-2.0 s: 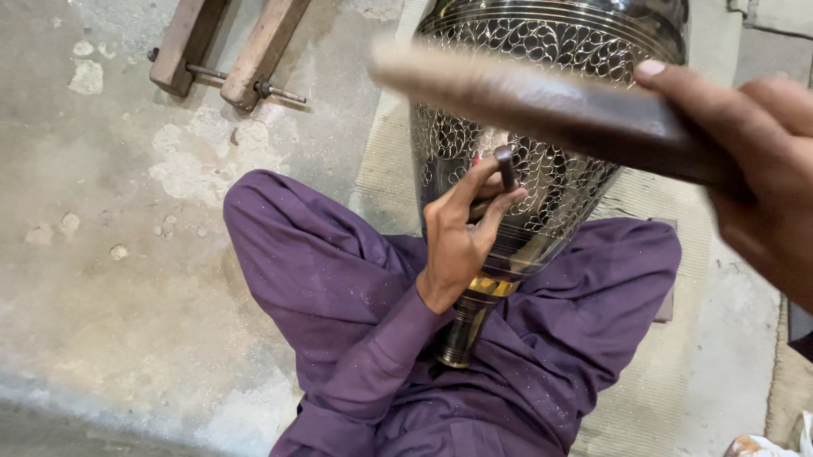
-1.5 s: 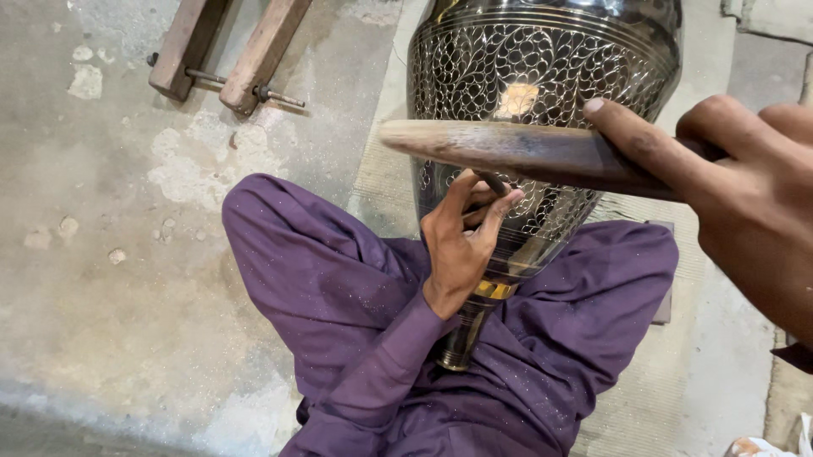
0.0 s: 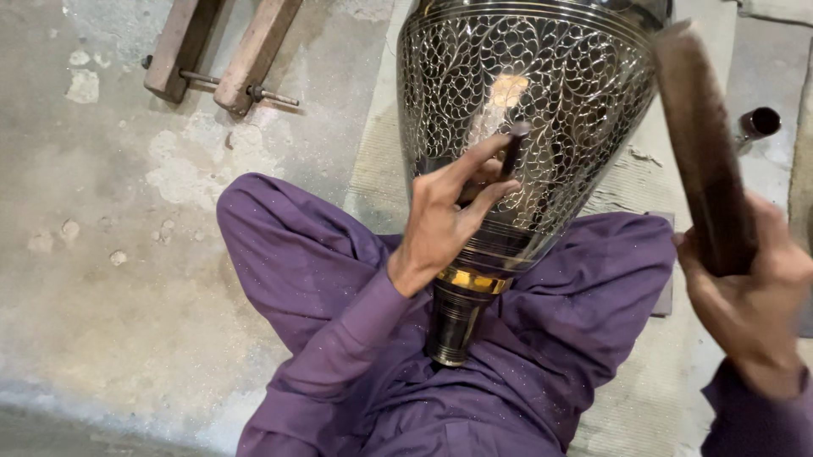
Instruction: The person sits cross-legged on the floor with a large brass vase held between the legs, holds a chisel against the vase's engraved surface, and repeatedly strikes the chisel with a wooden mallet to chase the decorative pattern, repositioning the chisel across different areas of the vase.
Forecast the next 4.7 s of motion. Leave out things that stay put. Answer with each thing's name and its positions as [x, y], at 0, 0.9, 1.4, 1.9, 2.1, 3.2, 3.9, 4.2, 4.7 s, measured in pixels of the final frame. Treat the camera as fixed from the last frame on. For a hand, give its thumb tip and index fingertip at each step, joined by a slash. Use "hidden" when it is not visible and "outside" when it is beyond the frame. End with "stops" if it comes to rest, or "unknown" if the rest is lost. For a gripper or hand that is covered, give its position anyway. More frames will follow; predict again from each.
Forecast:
small steel chisel: [512, 155] [493, 168] [463, 140] [503, 127] [504, 132] [475, 143] [499, 133] [532, 136] [531, 133]
flat wooden mallet stick: [704, 152] [540, 122] [768, 102] [786, 123] [710, 61] [488, 48] [592, 41] [672, 56] [693, 101]
left hand: [510, 184]/[508, 131] [507, 190]/[490, 148] [472, 164]/[459, 123] [503, 168]/[502, 113] [504, 168]/[504, 115] [500, 167]/[463, 122] [505, 161]/[497, 116] [510, 166]/[530, 118] [512, 167]/[530, 121]
right hand: [683, 238]/[733, 195] [683, 141]/[623, 84] [686, 208]/[727, 168] [695, 231]/[734, 199] [720, 169]/[732, 116] [635, 76]/[571, 6] [706, 95]/[662, 20] [727, 138]/[729, 59] [746, 177]/[714, 105]

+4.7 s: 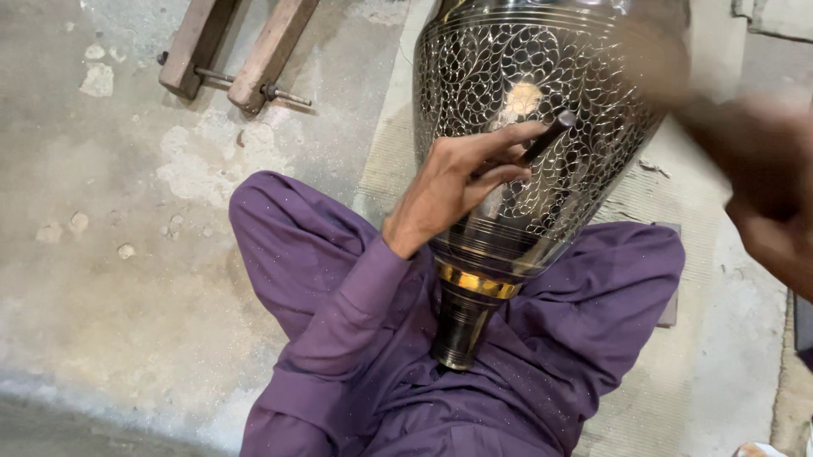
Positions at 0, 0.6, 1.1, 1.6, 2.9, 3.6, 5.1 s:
small steel chisel: [544, 141] [512, 144] [494, 145] [451, 155] [260, 167] [524, 156] [560, 171]
flat wooden mallet stick: [705, 114] [673, 48] [512, 60] [571, 102] [670, 319] [734, 234] [628, 156]
left hand: [523, 173]/[543, 129] [518, 176]/[507, 125] [513, 171]/[495, 131] [472, 165]/[455, 144] [296, 191]/[253, 154] [516, 186]/[529, 131] [535, 192]/[564, 149]
right hand: [756, 191]/[726, 119] [746, 125]/[702, 50] [669, 98]/[609, 30] [725, 136]/[663, 71] [582, 320]/[598, 318] [610, 286]/[627, 278] [682, 236]/[715, 187]

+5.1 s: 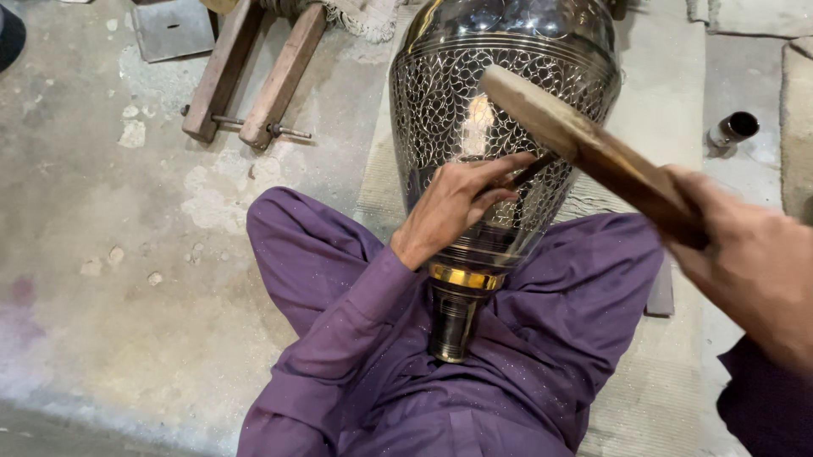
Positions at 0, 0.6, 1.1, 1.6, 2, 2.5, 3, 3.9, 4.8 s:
small steel chisel: [531, 171] [497, 177] [490, 179] [537, 186] [556, 218] [553, 188] [550, 185] [530, 182] [545, 189]
flat wooden mallet stick: [594, 152] [567, 118] [525, 127] [671, 155] [652, 225] [643, 242] [666, 188] [603, 165] [706, 157]
left hand: [512, 193]/[532, 150] [500, 199]/[495, 161] [497, 201]/[488, 164] [513, 209]/[540, 169] [520, 218]/[563, 204] [518, 202]/[557, 183] [520, 210]/[553, 169] [514, 205]/[527, 163] [520, 215]/[541, 175]
right hand: [655, 221]/[678, 172] [656, 198]/[661, 135] [644, 199]/[636, 138] [647, 240]/[676, 199] [619, 284]/[650, 263] [595, 300]/[623, 292] [657, 260]/[692, 212] [693, 228]/[690, 163] [672, 254]/[699, 189]

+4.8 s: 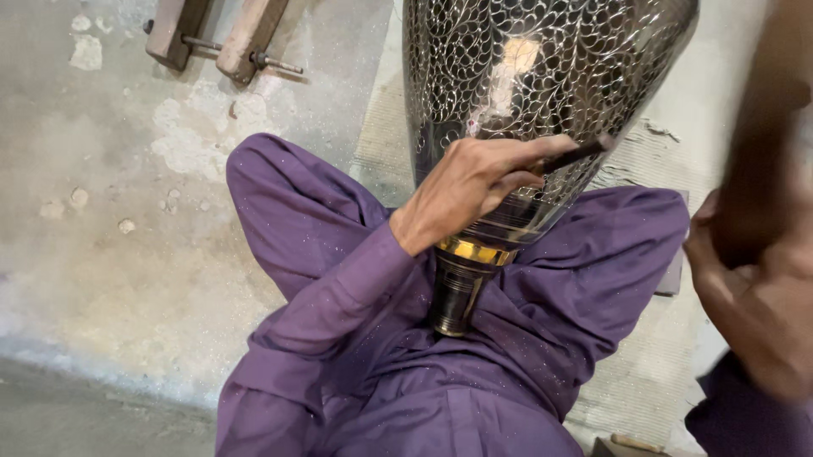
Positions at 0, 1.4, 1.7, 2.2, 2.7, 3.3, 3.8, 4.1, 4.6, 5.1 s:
small steel chisel: [572, 156] [590, 168] [586, 169] [584, 169] [559, 152] [523, 151] [554, 151] [559, 161] [589, 192] [594, 182]
flat wooden mallet stick: [766, 133] [666, 189] [737, 209] [741, 180] [722, 121] [694, 95] [709, 109] [654, 154] [681, 201] [699, 221]
left hand: [538, 183]/[571, 140] [544, 187]/[598, 153] [543, 187]/[594, 153] [540, 187]/[589, 149] [530, 180]/[556, 136] [517, 176]/[519, 131] [529, 179]/[548, 131] [527, 184]/[559, 141] [540, 185]/[594, 171] [544, 183]/[599, 169]
right hand: [700, 240]/[750, 170] [649, 268]/[699, 231] [688, 257]/[739, 221] [691, 237]/[737, 197] [724, 224]/[747, 186] [719, 185]/[725, 122] [714, 210]/[740, 156] [718, 240]/[748, 210] [665, 267]/[705, 250] [632, 273]/[670, 266]

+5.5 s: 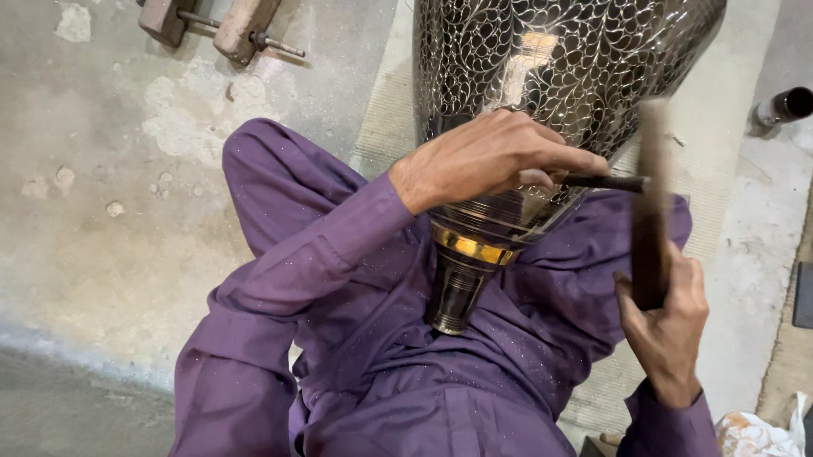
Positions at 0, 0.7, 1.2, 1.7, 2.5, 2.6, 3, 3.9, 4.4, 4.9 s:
small steel chisel: [600, 182] [597, 189] [593, 179] [534, 146] [542, 154] [543, 154] [535, 160] [510, 159] [513, 153] [524, 151]
flat wooden mallet stick: [650, 206] [739, 236] [757, 235] [681, 91] [641, 124] [632, 138] [611, 126] [602, 126] [596, 103] [639, 107]
left hand: [552, 187]/[613, 160] [549, 182]/[607, 166] [542, 189]/[598, 157] [518, 176]/[531, 129] [524, 181]/[535, 134] [524, 181]/[539, 133] [519, 182]/[533, 137] [516, 179]/[507, 141] [516, 179]/[511, 145] [518, 177]/[518, 132]
right hand: [620, 278]/[663, 242] [659, 269]/[727, 255] [672, 248]/[741, 220] [713, 199]/[719, 147] [712, 206]/[723, 128] [721, 212]/[715, 135] [735, 181]/[729, 111] [720, 191]/[718, 104] [720, 176]/[702, 104] [719, 195]/[701, 122]

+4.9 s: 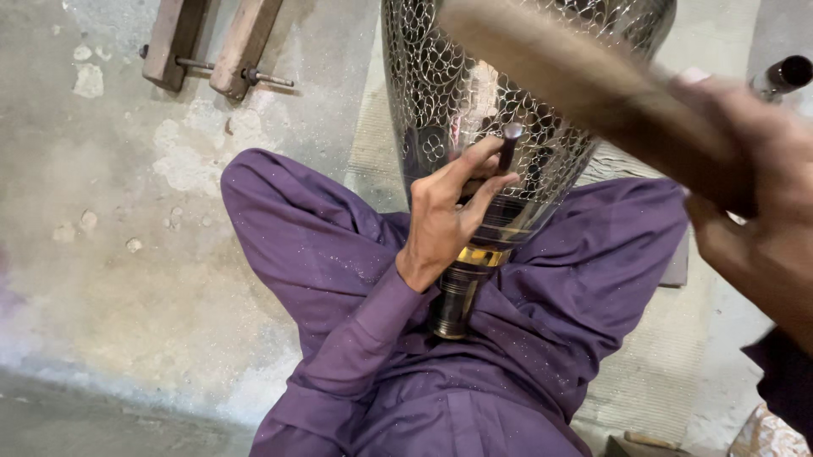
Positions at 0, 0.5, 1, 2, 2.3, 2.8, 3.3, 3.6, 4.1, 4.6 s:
small steel chisel: [507, 152] [534, 162] [552, 169] [316, 71] [344, 83] [385, 55] [371, 57] [361, 47] [340, 65] [424, 117]
flat wooden mallet stick: [603, 99] [729, 115] [752, 156] [555, 284] [546, 297] [546, 297] [546, 297] [546, 297] [546, 297] [530, 294]
left hand: [505, 177]/[498, 135] [514, 189]/[528, 144] [516, 190]/[552, 151] [343, 76]/[325, 53] [340, 36]/[361, 59] [395, 18]/[421, 24] [381, 28]/[396, 32] [377, 15]/[400, 35] [346, 65]/[353, 79] [435, 147]/[415, 90]
right hand: [704, 175]/[672, 106] [695, 212]/[713, 176] [674, 242]/[711, 192] [544, 313]/[578, 309] [587, 217]/[592, 204] [665, 52]/[621, 44] [666, 78]/[628, 70] [643, 88]/[593, 89] [610, 191]/[618, 165] [528, 338]/[548, 290]

